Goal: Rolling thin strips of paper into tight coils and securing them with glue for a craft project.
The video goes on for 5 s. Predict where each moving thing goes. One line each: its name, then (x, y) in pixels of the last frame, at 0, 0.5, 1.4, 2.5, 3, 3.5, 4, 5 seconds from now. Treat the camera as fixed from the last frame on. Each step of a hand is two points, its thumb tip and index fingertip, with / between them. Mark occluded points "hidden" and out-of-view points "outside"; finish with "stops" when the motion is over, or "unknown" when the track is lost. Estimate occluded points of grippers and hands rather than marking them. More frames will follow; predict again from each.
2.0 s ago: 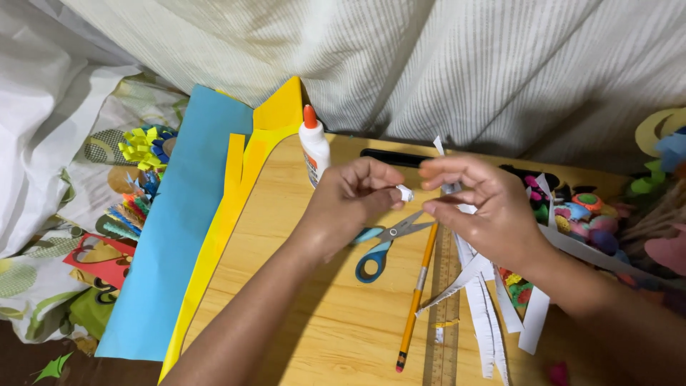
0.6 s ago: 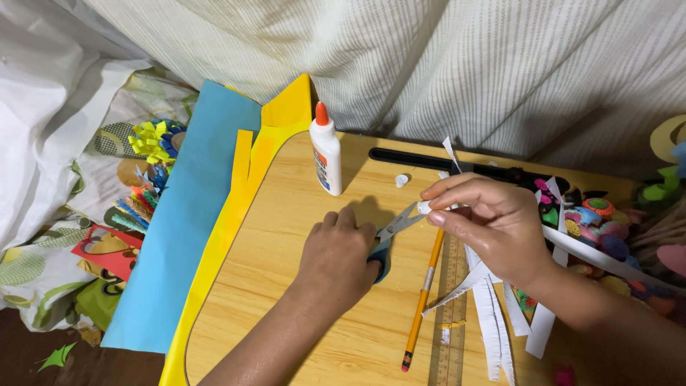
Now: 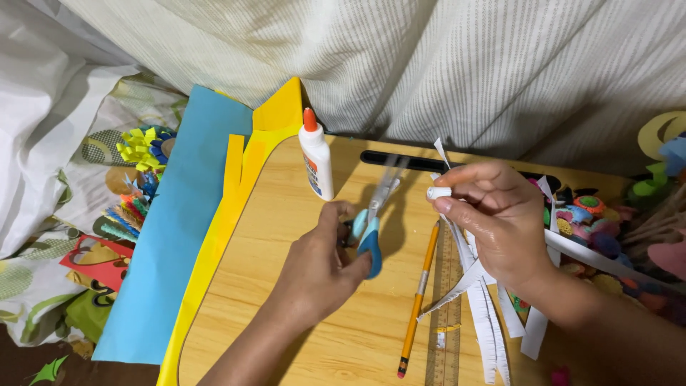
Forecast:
small white paper coil: (437, 193) (433, 199) (430, 211) (432, 198) (432, 187) (418, 192) (405, 180) (403, 182)
blue-handled scissors: (372, 220) (392, 235) (399, 240) (371, 222) (363, 248) (358, 262) (349, 258) (364, 235)
left hand: (368, 260)/(356, 223) (385, 281)/(384, 234) (395, 287)/(398, 243) (359, 265)/(351, 226) (333, 272)/(329, 259) (336, 279)/(335, 263) (336, 275)/(341, 240) (346, 254)/(339, 245)
right hand: (436, 203)/(446, 183) (438, 213)/(446, 201) (434, 223)/(441, 212) (440, 210)/(445, 196) (435, 192)/(440, 183) (428, 198)/(421, 178) (416, 183)/(405, 171) (477, 211)/(469, 207)

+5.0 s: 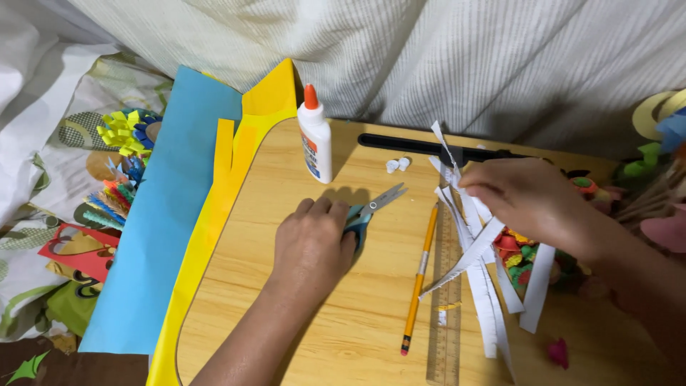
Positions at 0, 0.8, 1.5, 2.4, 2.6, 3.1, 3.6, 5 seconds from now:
blue-handled scissors: (368, 210) (364, 196) stops
fringed white paper strip: (478, 247) (405, 252) (349, 183) (349, 223) (362, 211) (341, 203) (328, 220) (320, 236)
left hand: (344, 235)/(337, 226) (416, 252)/(409, 251) (275, 177)/(272, 176) (378, 222)/(379, 217) (374, 215)/(366, 198) (405, 239)/(407, 236) (399, 246)/(389, 244) (401, 241)/(390, 247)
right hand: (474, 188)/(465, 185) (416, 247)/(418, 246) (437, 194)/(426, 191) (420, 232)/(409, 209) (419, 230)/(413, 220) (422, 240)/(415, 235) (413, 254)/(406, 255) (412, 259)/(403, 252)

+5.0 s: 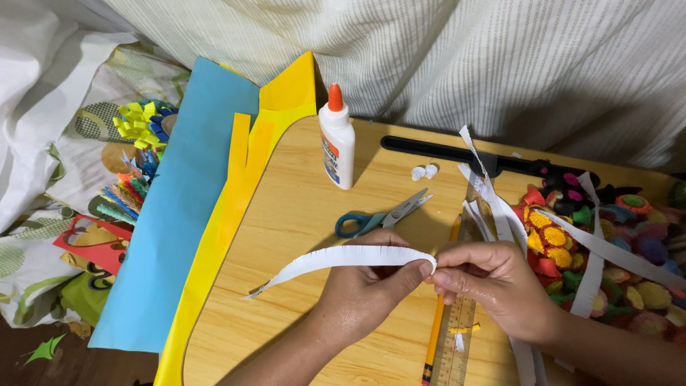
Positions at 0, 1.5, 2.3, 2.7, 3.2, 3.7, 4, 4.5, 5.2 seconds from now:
fringed white paper strip: (343, 255) (349, 280) (349, 291) stops

